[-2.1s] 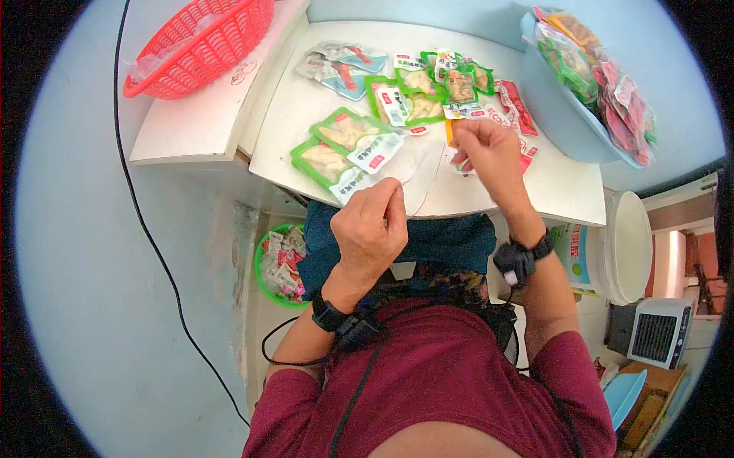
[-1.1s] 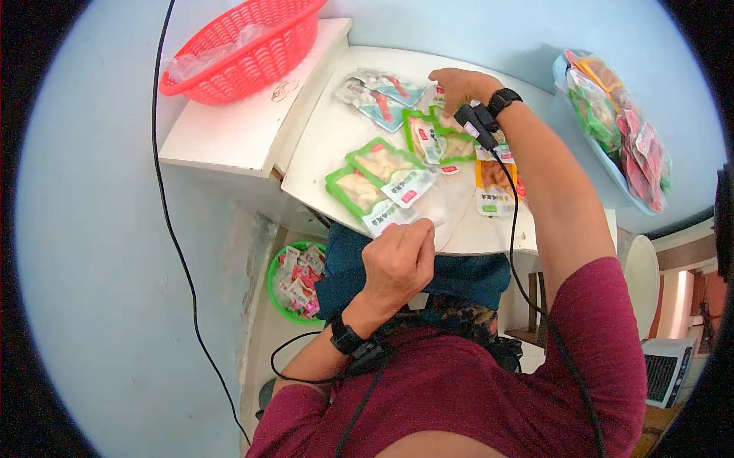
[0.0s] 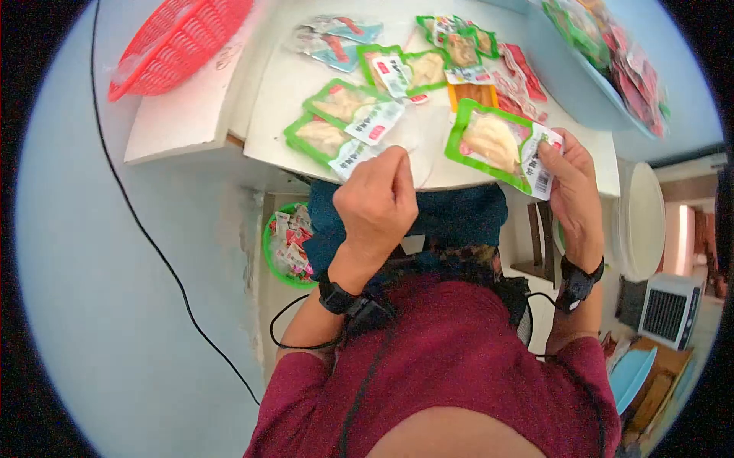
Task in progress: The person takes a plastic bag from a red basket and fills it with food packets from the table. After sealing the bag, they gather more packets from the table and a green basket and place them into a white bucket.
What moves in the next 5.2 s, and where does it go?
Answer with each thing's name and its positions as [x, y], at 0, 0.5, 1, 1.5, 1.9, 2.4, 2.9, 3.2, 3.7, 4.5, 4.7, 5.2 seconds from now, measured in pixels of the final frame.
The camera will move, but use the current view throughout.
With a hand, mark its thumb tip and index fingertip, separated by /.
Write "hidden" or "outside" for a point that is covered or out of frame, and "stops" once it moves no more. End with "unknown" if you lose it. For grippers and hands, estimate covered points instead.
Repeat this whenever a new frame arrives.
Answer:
clear zip bag with large green packets: [361, 134] [364, 131] [367, 131] [366, 132] [361, 132] [357, 132] [347, 129] [352, 125] [350, 126] [363, 130] [368, 129] [372, 124]
large green and white food packet: [502, 147] [502, 157] [476, 157] [477, 161] [504, 176] [443, 177] [368, 119] [359, 110] [347, 106] [351, 102] [358, 99] [371, 99]
left hand: [402, 159]/[400, 152] [400, 157]/[399, 150] [404, 154]/[405, 148] [405, 160]/[406, 153] [408, 158]/[406, 151] [410, 163]/[409, 153] [407, 162]/[407, 153] [412, 168]/[412, 157] [410, 168]/[408, 158] [409, 189]/[409, 168] [398, 207]/[407, 184] [406, 201]/[416, 183]
right hand: [544, 144]/[536, 130] [538, 153]/[535, 139] [514, 200]/[504, 180] [494, 178]/[514, 163] [519, 186]/[524, 173] [467, 185]/[454, 150] [399, 137]/[385, 95] [402, 119]/[413, 110] [390, 110]/[401, 112] [422, 112]/[424, 113] [440, 106]/[456, 82] [452, 96]/[438, 79]

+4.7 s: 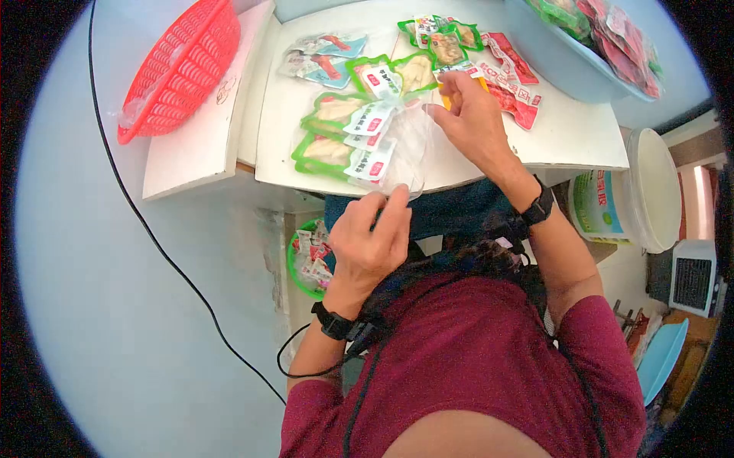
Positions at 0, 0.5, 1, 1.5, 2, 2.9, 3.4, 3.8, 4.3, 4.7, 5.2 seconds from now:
clear zip bag with large green packets: [365, 141] [368, 135] [373, 137] [375, 139] [364, 141] [396, 142] [394, 111] [408, 119] [450, 128] [440, 155] [464, 161]
large green and white food packet: [349, 114] [357, 113] [361, 112] [365, 112] [361, 115] [462, 164] hidden hidden hidden hidden hidden
left hand: [403, 211]/[406, 188] [410, 204]/[417, 185] [391, 206]/[396, 187] [381, 214]/[383, 197] [366, 218]/[365, 208] [246, 161]/[232, 124] [264, 146]/[272, 132] [356, 109]/[345, 85] [410, 108]/[400, 102] [353, 154]/[344, 153] [422, 156]/[414, 137]
right hand: [430, 107]/[442, 81] [440, 96]/[425, 82] [452, 109]/[430, 98] [448, 124]/[438, 110] [444, 116]/[442, 111] [444, 11]/[428, 19] [480, 40]/[467, 48] [481, 44]/[470, 52] [487, 76]/[477, 77] [495, 106]/[488, 109] [486, 122]/[483, 125]

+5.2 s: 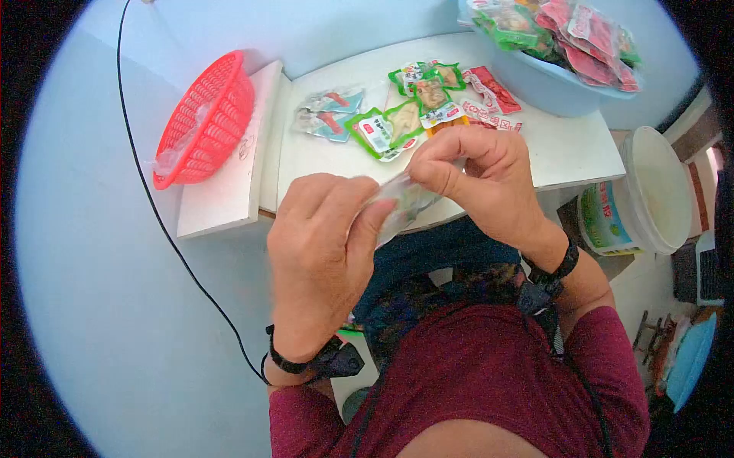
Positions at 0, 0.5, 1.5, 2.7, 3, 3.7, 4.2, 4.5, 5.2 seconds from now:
clear zip bag with large green packets: [401, 204] [418, 209] [387, 223] [654, 191] [693, 190] [642, 207] [650, 187] hidden hidden
left hand: [371, 204]/[360, 192] [377, 221]/[367, 218] [384, 189]/[388, 192] [573, 195]/[570, 180] [565, 194]/[565, 188] [562, 194]/[562, 186] [563, 195]/[561, 189] [517, 221]/[514, 215] [225, 167]/[221, 164]
right hand: [414, 171]/[419, 172] [426, 229]/[407, 176] [421, 222]/[405, 197] [670, 202]/[668, 176] [705, 193]/[705, 179] [650, 198]/[654, 200] [655, 157]/[657, 169] [553, 166]/[547, 150] [395, 217]/[378, 198]

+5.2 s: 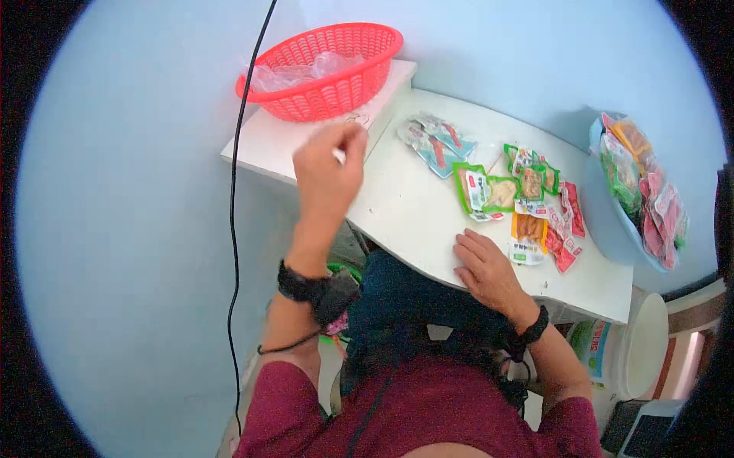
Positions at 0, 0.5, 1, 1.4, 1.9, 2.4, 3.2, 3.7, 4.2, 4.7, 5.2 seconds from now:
clear zip bag with red strip: hidden hidden [334, 33] [492, 134] [479, 254] [462, 255] [479, 269] [463, 250] [411, 224] [440, 183] [440, 188]
small green snack packet: [531, 188] [531, 188] [531, 188] [531, 188] [531, 188] [531, 188] [531, 188] [531, 188] [531, 188] [533, 190] [549, 204]
left hand: [362, 134]/[357, 128] [298, 79]/[288, 77] [316, 14]/[301, 20] [438, 158]/[440, 141] [441, 272]/[451, 261] [410, 251]/[413, 256] [416, 252]/[419, 256] [398, 240]/[404, 245] [342, 221]/[351, 218] [419, 215]/[421, 212] [436, 225]/[434, 222]
right hand: [460, 271]/[459, 248] [463, 271]/[463, 249] [462, 269]/[465, 253] [486, 255]/[496, 222] [533, 246]/[517, 229] [504, 251]/[505, 258] [550, 242]/[535, 243] [517, 268]/[523, 243] [515, 255]/[519, 239] [525, 202]/[529, 176] [539, 219]/[547, 204]

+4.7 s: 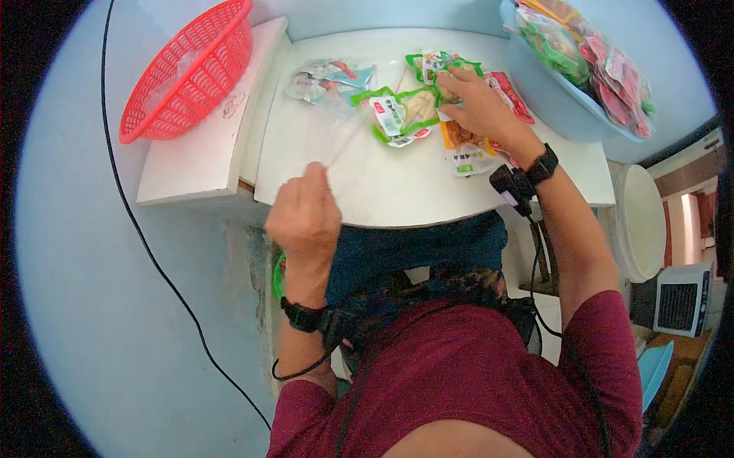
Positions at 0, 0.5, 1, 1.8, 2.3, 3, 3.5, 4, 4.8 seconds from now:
clear zip bag with red strip: [327, 126] [341, 130] [337, 133] [338, 132] [341, 136] [344, 140] [335, 156] [325, 163] [347, 148]
small green snack packet: [454, 92] [478, 101] [479, 102] [480, 103] [480, 104] [472, 132] [438, 186] [431, 171] [444, 183]
left hand: [319, 171]/[319, 168] [353, 171]/[350, 169] [351, 170]/[348, 167] [348, 172]/[345, 164] [348, 183]/[344, 178] [372, 173]/[371, 170] [393, 175]/[391, 173] [422, 182]/[417, 176] [387, 168]/[382, 162]
right hand: [447, 107]/[442, 78] [472, 120]/[476, 101] [457, 84]/[456, 76] [486, 118]/[510, 120] [471, 123]/[497, 103] [511, 122]/[492, 129] [456, 189]/[445, 170] [448, 194]/[439, 165] [465, 196]/[457, 165]

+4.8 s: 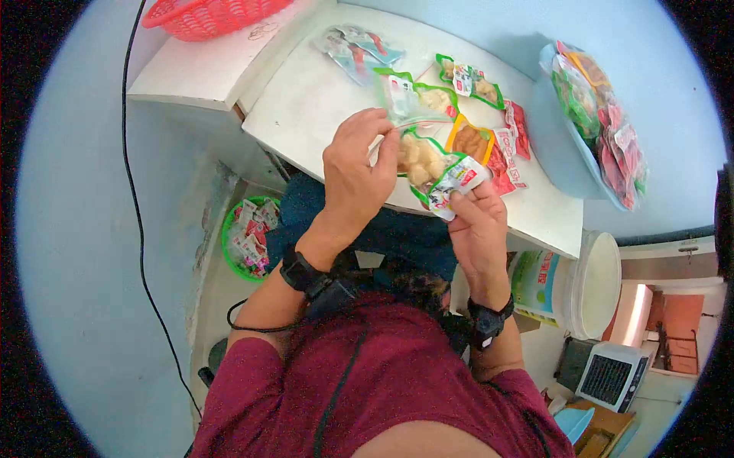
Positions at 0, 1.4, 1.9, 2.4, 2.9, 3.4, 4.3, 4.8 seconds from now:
clear zip bag with red strip: [361, 103] [352, 126] [340, 131] [350, 122] [361, 139] [369, 139] [380, 128] [381, 128]
small green snack packet: [438, 171] [354, 131] [336, 128] stops
small green snack packet: [485, 89] [485, 89] [485, 89] [485, 89] [485, 89] [484, 88] [496, 127] [496, 122]
left hand: [391, 136]/[389, 129] [427, 195]/[427, 162] [423, 183]/[424, 153] [420, 163]/[421, 138] [401, 157]/[398, 134] [422, 207]/[413, 182] [398, 170]/[406, 153] [412, 172]/[412, 161]
right hand: [452, 191]/[454, 161] [386, 176]/[385, 155] [378, 176]/[377, 155] [371, 171]/[371, 149] [455, 171]/[444, 167] [455, 87]/[473, 83] [515, 145]/[510, 143] [514, 133]/[522, 126]

